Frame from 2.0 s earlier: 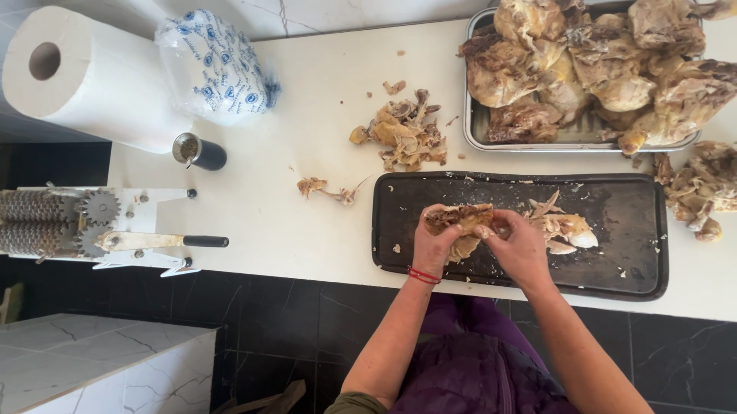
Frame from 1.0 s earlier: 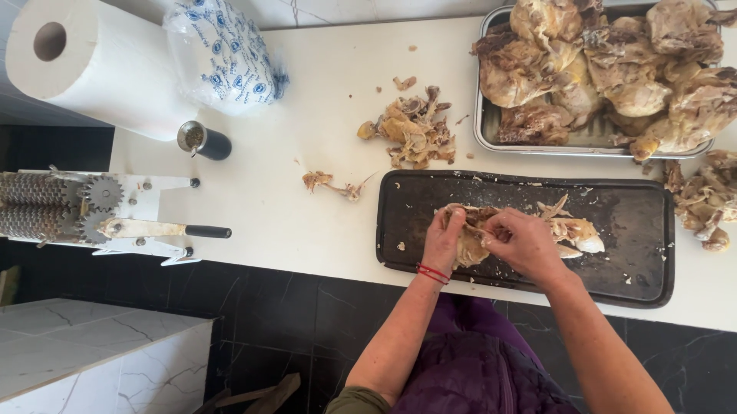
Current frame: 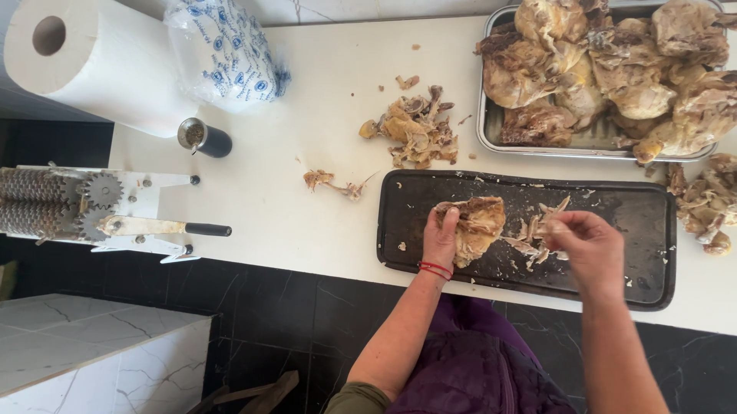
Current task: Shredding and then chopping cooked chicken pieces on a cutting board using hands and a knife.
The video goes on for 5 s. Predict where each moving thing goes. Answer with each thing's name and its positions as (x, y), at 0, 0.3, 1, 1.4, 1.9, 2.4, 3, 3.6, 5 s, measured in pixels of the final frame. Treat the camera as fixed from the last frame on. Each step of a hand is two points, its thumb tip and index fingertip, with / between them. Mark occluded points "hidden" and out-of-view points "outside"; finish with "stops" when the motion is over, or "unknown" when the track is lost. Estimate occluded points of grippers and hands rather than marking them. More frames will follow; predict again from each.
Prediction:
cooked chicken thigh piece: (473, 227) (478, 228) (473, 234) (472, 234) (473, 234) (473, 236) (474, 233) (470, 233) (489, 241)
left hand: (454, 209)/(455, 204) (467, 216)/(461, 207) (473, 230)/(467, 214) (471, 225)/(470, 217) (472, 220)/(469, 215) (473, 223)/(470, 216) (469, 225)/(465, 214) (464, 223)/(464, 215) (475, 222)/(507, 216)
right hand: (554, 223)/(555, 219) (541, 235)/(541, 224) (483, 229)/(488, 217) (485, 237)/(483, 217) (484, 236)/(486, 224) (481, 249)/(491, 235) (534, 236)/(540, 232) (499, 224)/(501, 226) (536, 241)/(530, 232)

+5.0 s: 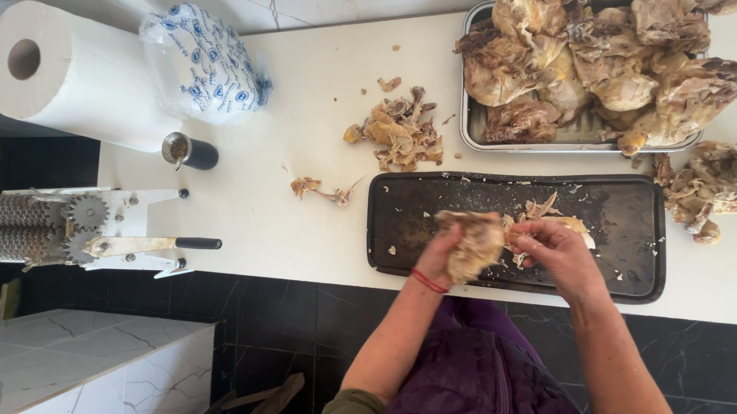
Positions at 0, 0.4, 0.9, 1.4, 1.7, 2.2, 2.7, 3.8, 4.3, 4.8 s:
cooked chicken thigh piece: (473, 244) (479, 236) (527, 245) (508, 245) (488, 245) (495, 247) (496, 247) (489, 241) (472, 229) (470, 227)
left hand: (458, 225)/(490, 217) (466, 220)/(483, 215) (518, 227)/(543, 222) (498, 228)/(517, 225) (474, 224)/(496, 221) (477, 226)/(506, 226) (492, 244)/(497, 224) (489, 233)/(496, 219) (469, 217)/(469, 207) (467, 219)/(466, 207)
right hand: (522, 240)/(516, 231) (557, 229)/(558, 222) (556, 240)/(550, 233) (629, 216)/(634, 211) (718, 211)/(727, 178) (533, 231)/(535, 223) (651, 205)/(664, 198) (522, 251)/(521, 244) (527, 273)/(530, 270) (536, 242)/(548, 223)

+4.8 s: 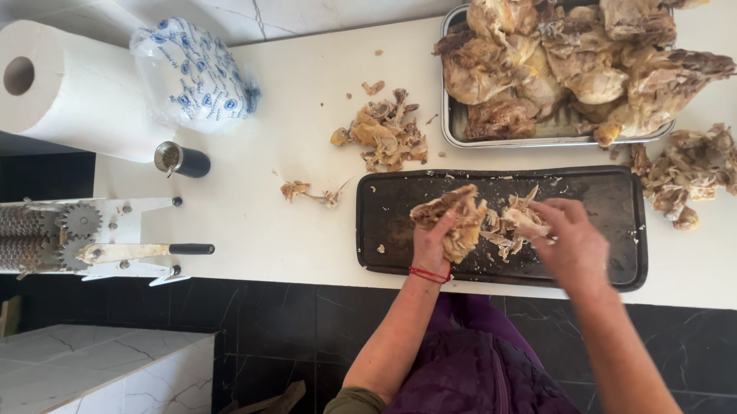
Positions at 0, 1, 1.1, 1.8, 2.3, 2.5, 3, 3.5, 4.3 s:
cooked chicken thigh piece: (456, 220) (476, 222) (475, 222) (466, 221) (485, 220) (493, 223) (493, 228) (486, 218) (501, 218)
left hand: (452, 212)/(452, 200) (475, 216)/(474, 205) (474, 216)/(473, 204) (464, 211)/(467, 200) (468, 219)/(473, 198) (478, 228)/(483, 204) (486, 230)/(492, 207) (473, 221)/(476, 201) (485, 232)/(492, 198)
right hand: (521, 232)/(533, 212) (484, 243)/(494, 238) (484, 242)/(496, 241) (636, 205)/(640, 205) (674, 182)/(681, 184) (629, 203)/(646, 196) (507, 238)/(505, 221) (561, 231)/(562, 223) (524, 233)/(527, 208)

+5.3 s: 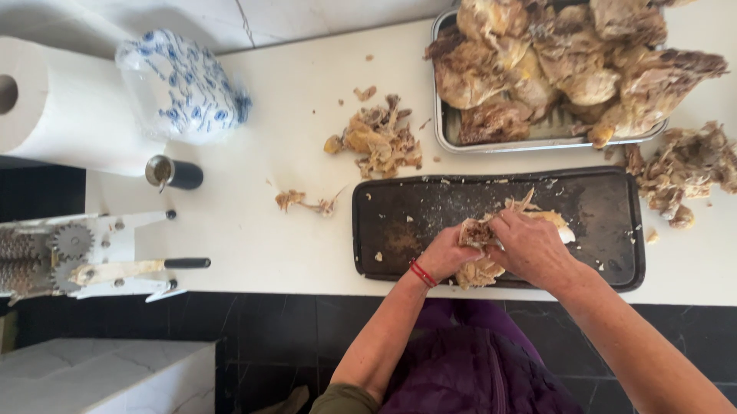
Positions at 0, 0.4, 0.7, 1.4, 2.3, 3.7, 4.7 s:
cooked chicken thigh piece: (480, 248) (474, 260) (427, 243) (408, 232) (408, 232) (410, 239) (474, 242)
chicken bone piece: hidden (494, 220) (513, 216) (493, 230) (476, 222) (360, 148) (360, 148)
left hand: (481, 254)/(489, 238) (468, 264)/(483, 247) (429, 247)/(424, 210) (489, 245)/(487, 227) (460, 212)/(484, 212) (417, 241)/(409, 217) (461, 226)/(469, 217)
right hand: (491, 251)/(496, 228) (507, 245)/(499, 237) (518, 236)/(506, 225) (489, 245)/(489, 208) (525, 222)/(517, 203) (492, 247)/(499, 242) (490, 230)/(483, 225)

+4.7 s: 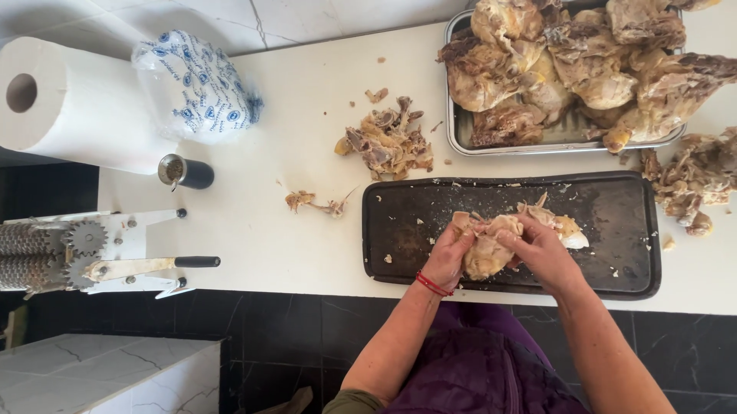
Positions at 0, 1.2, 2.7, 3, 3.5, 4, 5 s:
cooked chicken thigh piece: (487, 245) (459, 232) (437, 225) (432, 224) (445, 223) (447, 223) (441, 218)
left hand: (473, 230)/(481, 221) (440, 219)/(450, 207) (434, 216)/(446, 208) (428, 218)/(435, 207) (455, 224)/(448, 204) (451, 220)/(458, 210) (446, 216)/(456, 208)
right hand: (502, 234)/(495, 229) (503, 244)/(504, 226) (467, 258)/(473, 246) (496, 229)/(504, 228) (479, 244)/(488, 234) (478, 257)/(482, 253) (513, 241)/(520, 236)

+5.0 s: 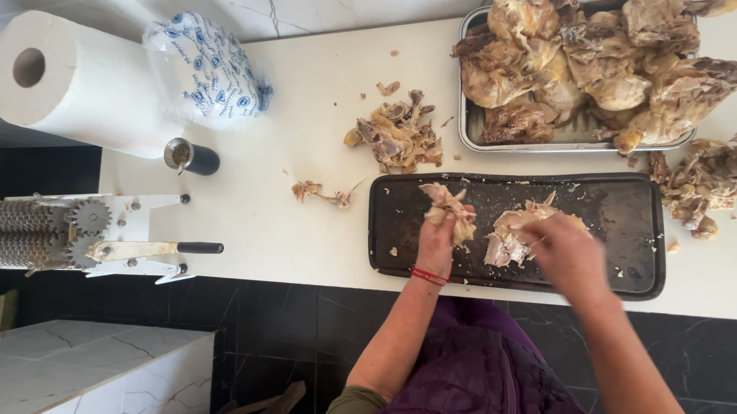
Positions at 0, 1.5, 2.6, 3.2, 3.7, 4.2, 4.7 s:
cooked chicken thigh piece: (450, 212) (484, 225) (478, 219) (501, 223) (527, 235) (518, 224) (516, 220)
left hand: (453, 211)/(463, 203) (487, 228)/(500, 216) (476, 215)/(488, 206) (505, 223)/(518, 214) (527, 238)/(545, 232) (514, 237)/(514, 209) (517, 235)/(513, 207)
right hand: (521, 237)/(528, 232) (503, 245)/(504, 225) (577, 241)/(576, 232) (598, 232)/(595, 226) (643, 225)/(639, 224) (685, 189)/(697, 187) (523, 229)/(533, 220)

